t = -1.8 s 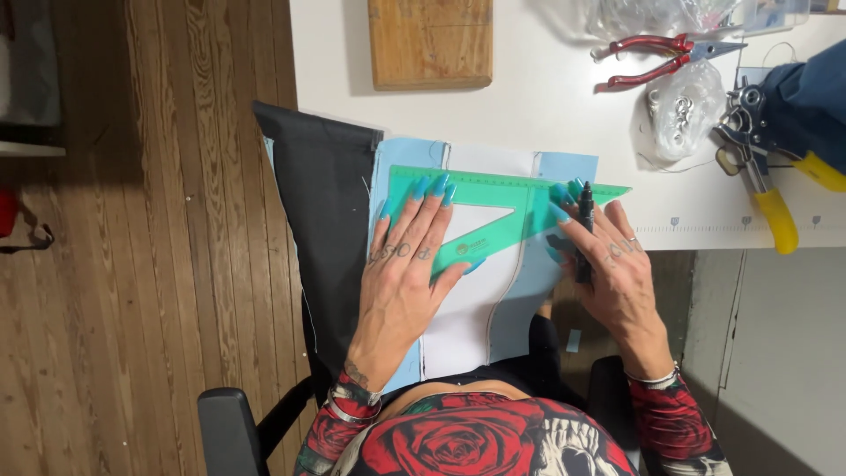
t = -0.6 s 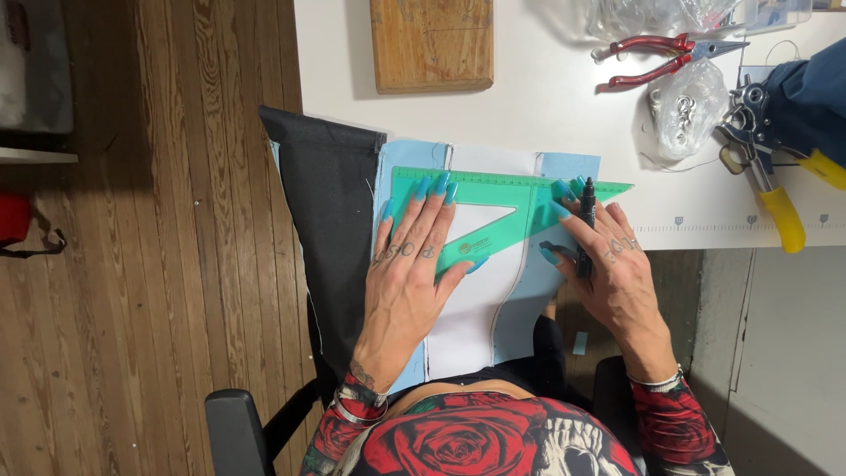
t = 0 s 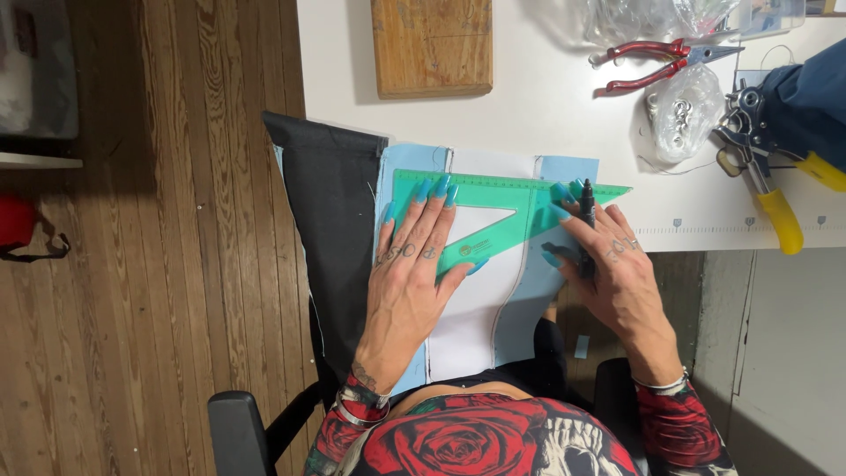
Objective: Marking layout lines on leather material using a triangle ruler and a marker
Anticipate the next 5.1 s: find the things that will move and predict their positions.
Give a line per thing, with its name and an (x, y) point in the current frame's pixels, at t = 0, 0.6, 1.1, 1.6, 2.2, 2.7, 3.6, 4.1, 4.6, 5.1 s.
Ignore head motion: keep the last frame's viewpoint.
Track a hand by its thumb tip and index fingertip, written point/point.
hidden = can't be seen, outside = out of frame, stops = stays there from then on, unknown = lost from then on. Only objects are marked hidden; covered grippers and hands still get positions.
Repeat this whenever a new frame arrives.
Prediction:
green triangle ruler: (481, 229) (483, 226) (481, 228) (481, 229) (477, 238) (477, 251) (477, 253) (477, 254) (474, 254) (469, 258)
black marker: (587, 229) (498, 148) (479, 158) (480, 165) (604, 223) (590, 245) (589, 246) (590, 248) (591, 248) (489, 181)
left hand: (473, 264)/(449, 206) (472, 268)/(447, 209) (468, 264)/(447, 207) (469, 265)/(447, 207) (465, 271)/(445, 216) (471, 285)/(448, 228) (472, 287)/(448, 229) (471, 288)/(447, 229) (469, 287)/(446, 231) (466, 291)/(439, 234)
right hand: (554, 255)/(559, 211) (467, 151)/(475, 136) (455, 155)/(459, 154) (448, 165)/(457, 159) (585, 229)/(581, 206) (570, 259)/(574, 231) (567, 260)/(573, 235) (566, 261)/(572, 234) (576, 262)/(574, 236) (479, 178)/(481, 171)

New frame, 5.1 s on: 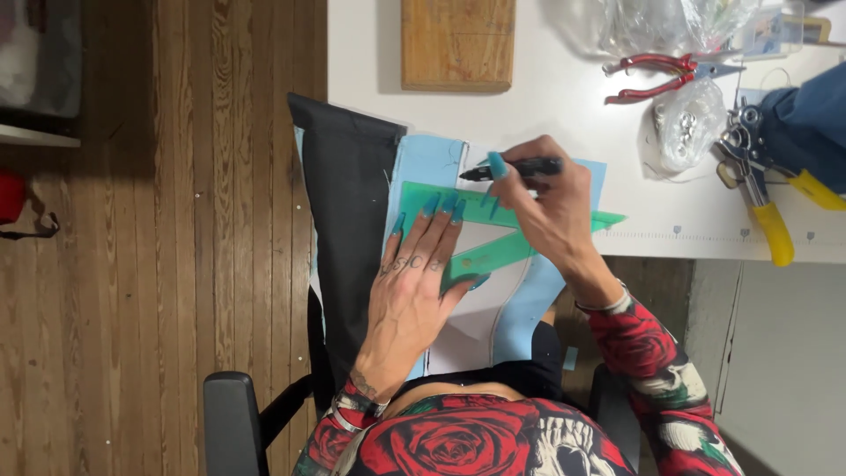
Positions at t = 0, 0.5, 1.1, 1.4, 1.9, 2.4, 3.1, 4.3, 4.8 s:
green triangle ruler: (485, 246) (483, 246) (485, 247) (488, 247) (482, 267) stops
black marker: (513, 169) (496, 172) (470, 163) (601, 170) (596, 266) (600, 270) (601, 268) (599, 267) (607, 265)
left hand: (479, 279)/(458, 220) (475, 277)/(456, 220) (474, 279)/(455, 221) (478, 281)/(457, 223) (474, 295)/(456, 242) (477, 299)/(461, 244) (475, 299)/(462, 243) (478, 300)/(442, 239) (476, 300)/(441, 240)
right hand: (504, 166)/(505, 160) (481, 166)/(485, 167) (448, 169)/(466, 174) (583, 183)/(586, 159) (584, 277)/(581, 253) (583, 281)/(587, 255) (576, 282)/(586, 258) (578, 284)/(586, 257) (587, 281)/(596, 253)

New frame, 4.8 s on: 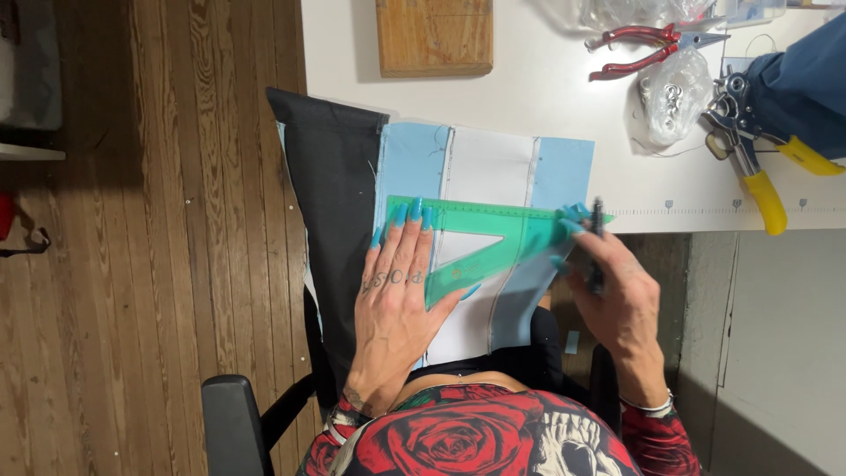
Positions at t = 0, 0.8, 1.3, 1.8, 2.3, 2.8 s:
green triangle ruler: (471, 259) (463, 260) (465, 259) (469, 261) (468, 273) (468, 280)
black marker: (596, 246) (474, 183) (475, 183) (605, 174) (607, 256) (606, 261)
left hand: (467, 289)/(427, 230) (461, 293)/(422, 234) (460, 293)/(422, 234) (465, 293)/(425, 234) (466, 300)/(427, 244) (467, 309)/(428, 253)
right hand: (578, 264)/(585, 234) (459, 171)/(459, 185) (461, 174)/(459, 187) (571, 179)/(568, 160) (579, 266)/(586, 239) (580, 273)/(592, 248)

